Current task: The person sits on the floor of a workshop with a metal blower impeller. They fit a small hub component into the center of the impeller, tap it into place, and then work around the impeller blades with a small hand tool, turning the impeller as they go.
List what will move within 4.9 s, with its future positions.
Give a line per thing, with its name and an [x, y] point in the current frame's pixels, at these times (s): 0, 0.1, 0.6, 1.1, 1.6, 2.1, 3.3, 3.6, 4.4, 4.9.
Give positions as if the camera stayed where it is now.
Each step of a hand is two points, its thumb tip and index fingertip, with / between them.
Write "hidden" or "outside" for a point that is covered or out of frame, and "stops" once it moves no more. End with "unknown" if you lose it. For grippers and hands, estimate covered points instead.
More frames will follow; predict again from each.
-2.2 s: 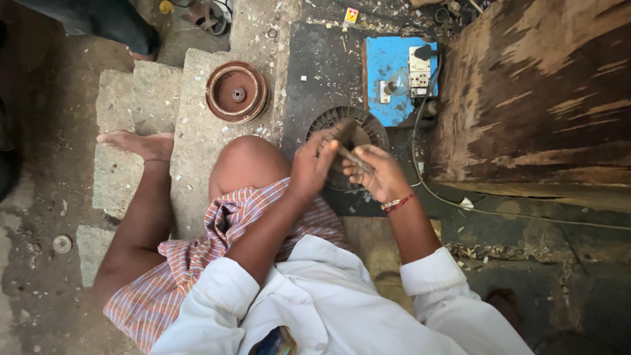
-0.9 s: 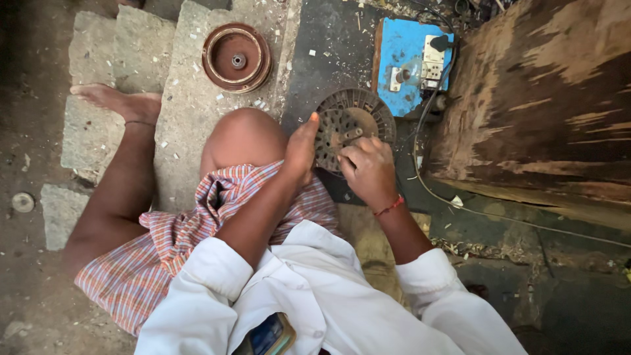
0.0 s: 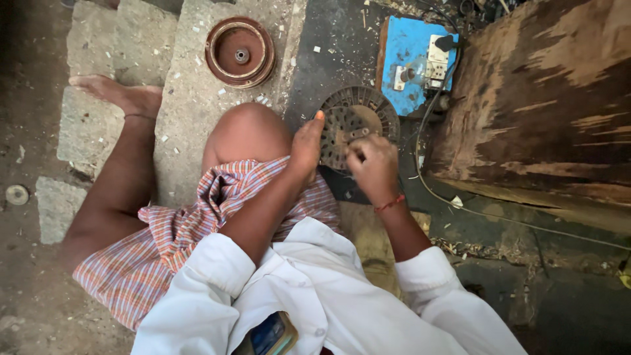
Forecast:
small flat brown scraping tool: [353, 148] [354, 147] [356, 143] [347, 157] [356, 151] [358, 137] [369, 142] [368, 144] [362, 149] [361, 149]
right hand: [349, 149]/[353, 150] [350, 151]/[352, 150] [348, 147]/[351, 147] [347, 158]/[350, 158] [355, 151]/[358, 150] [355, 140]/[357, 137] [377, 143]/[374, 135] [377, 142]/[375, 138] [371, 147]/[365, 145] [368, 146]/[366, 140]

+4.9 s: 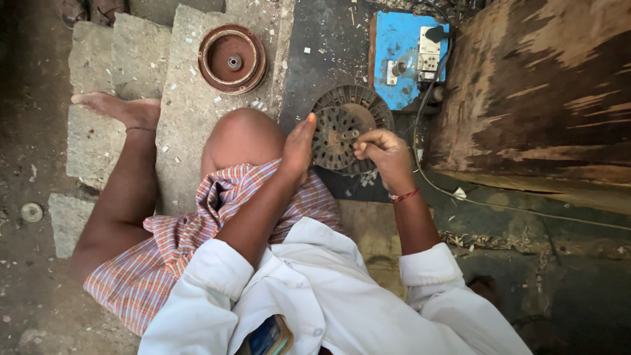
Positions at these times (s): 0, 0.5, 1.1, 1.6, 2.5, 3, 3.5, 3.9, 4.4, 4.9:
small flat brown scraping tool: [357, 146] [352, 146] [340, 147] [341, 143] [340, 140] [339, 140] [341, 140] [353, 146] [347, 145] [341, 140]
left hand: [310, 118]/[325, 118] [310, 117]/[324, 119] [311, 117]/[325, 118] [308, 118]/[318, 119] [311, 121]/[320, 128] stops
right hand: [363, 143]/[361, 137] [358, 147]/[355, 145] [345, 152]/[343, 148] [339, 151]/[341, 144] [338, 148]/[342, 147] [336, 147]/[338, 146] [334, 154]/[338, 152] [349, 151]/[351, 148] [343, 150]/[347, 149] [344, 144]/[347, 143]

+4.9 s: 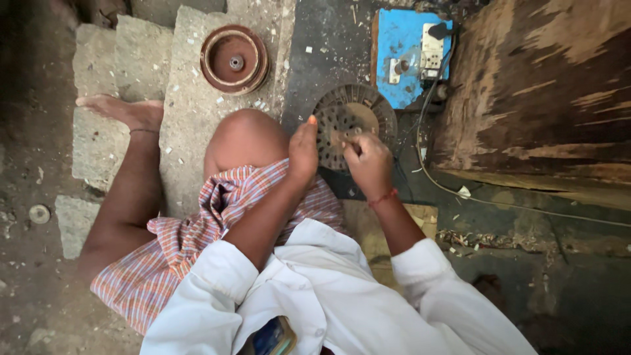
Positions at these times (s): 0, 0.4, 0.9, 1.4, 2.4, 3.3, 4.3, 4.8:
perforated round metal disc with center shaft: [338, 137] [338, 137] [337, 138] [339, 141] [350, 134] [352, 132] stops
small flat brown scraping tool: [344, 138] [345, 138] [349, 140] [353, 144] [358, 137] stops
left hand: [311, 121]/[321, 127] [313, 121]/[321, 130] [315, 130]/[325, 129] [320, 138]/[329, 126] [329, 132]/[332, 125] [330, 136]/[334, 130] [332, 140]/[335, 135] [333, 143]/[336, 139]
right hand: [347, 142]/[350, 141] [341, 151]/[344, 150] [341, 150]/[343, 151] [344, 153]/[345, 154] [354, 143]/[358, 146] [355, 145]/[360, 144] [352, 147]/[355, 146] [352, 144]/[355, 142]

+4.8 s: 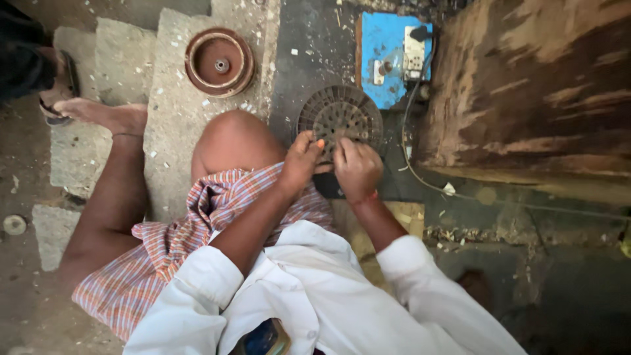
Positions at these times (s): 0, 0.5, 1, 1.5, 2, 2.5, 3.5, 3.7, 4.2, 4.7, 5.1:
small flat brown scraping tool: [344, 136] [343, 135] [345, 136] [333, 146] [329, 142] [335, 143] [334, 138] [335, 137] [337, 135] [327, 137] [327, 136]
right hand: [338, 144]/[342, 142] [337, 146]/[339, 143] [332, 148]/[335, 146] [327, 155]/[328, 154] [327, 151]/[330, 150] [332, 148]/[333, 147] [332, 142]/[333, 140] [333, 141]/[333, 143] [335, 140]/[336, 140] [328, 139]/[329, 136] [329, 138]/[330, 136]

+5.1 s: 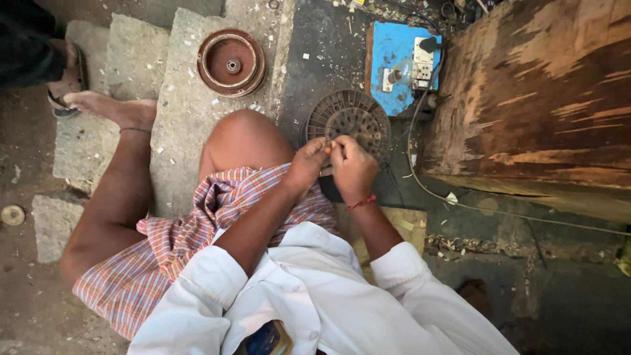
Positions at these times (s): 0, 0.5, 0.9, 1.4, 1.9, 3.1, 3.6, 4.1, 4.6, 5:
small flat brown scraping tool: [335, 140] [357, 138] [360, 137] [360, 138] [355, 141] [358, 141] [357, 140] [357, 140] [364, 142] [364, 141]
right hand: [337, 143]/[338, 141] [349, 146]/[351, 144] [354, 147]/[355, 146] [351, 148]/[353, 147] [347, 151]/[349, 149] [369, 145]/[371, 143] [365, 145]/[367, 141] [370, 140]/[372, 135] [374, 140]/[376, 139] [375, 140]/[378, 139]

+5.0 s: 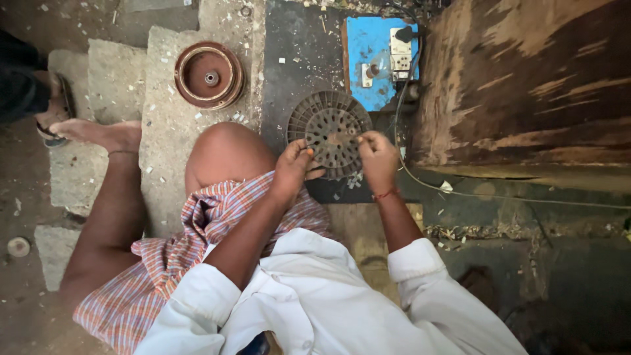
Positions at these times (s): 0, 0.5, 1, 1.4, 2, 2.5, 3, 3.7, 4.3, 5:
small flat brown scraping tool: [349, 139] [347, 138] [357, 135] [351, 140] [344, 139] [344, 139] [353, 136] [343, 135] [341, 137] [344, 120]
right hand: [361, 137]/[363, 136] [362, 135]/[363, 134] [365, 132]/[368, 130] [359, 140]/[363, 140] [358, 141]/[361, 140] [357, 142]/[360, 139] [366, 132]/[368, 133] [353, 123]/[356, 121] [349, 122]/[351, 122] [345, 116]/[349, 115]

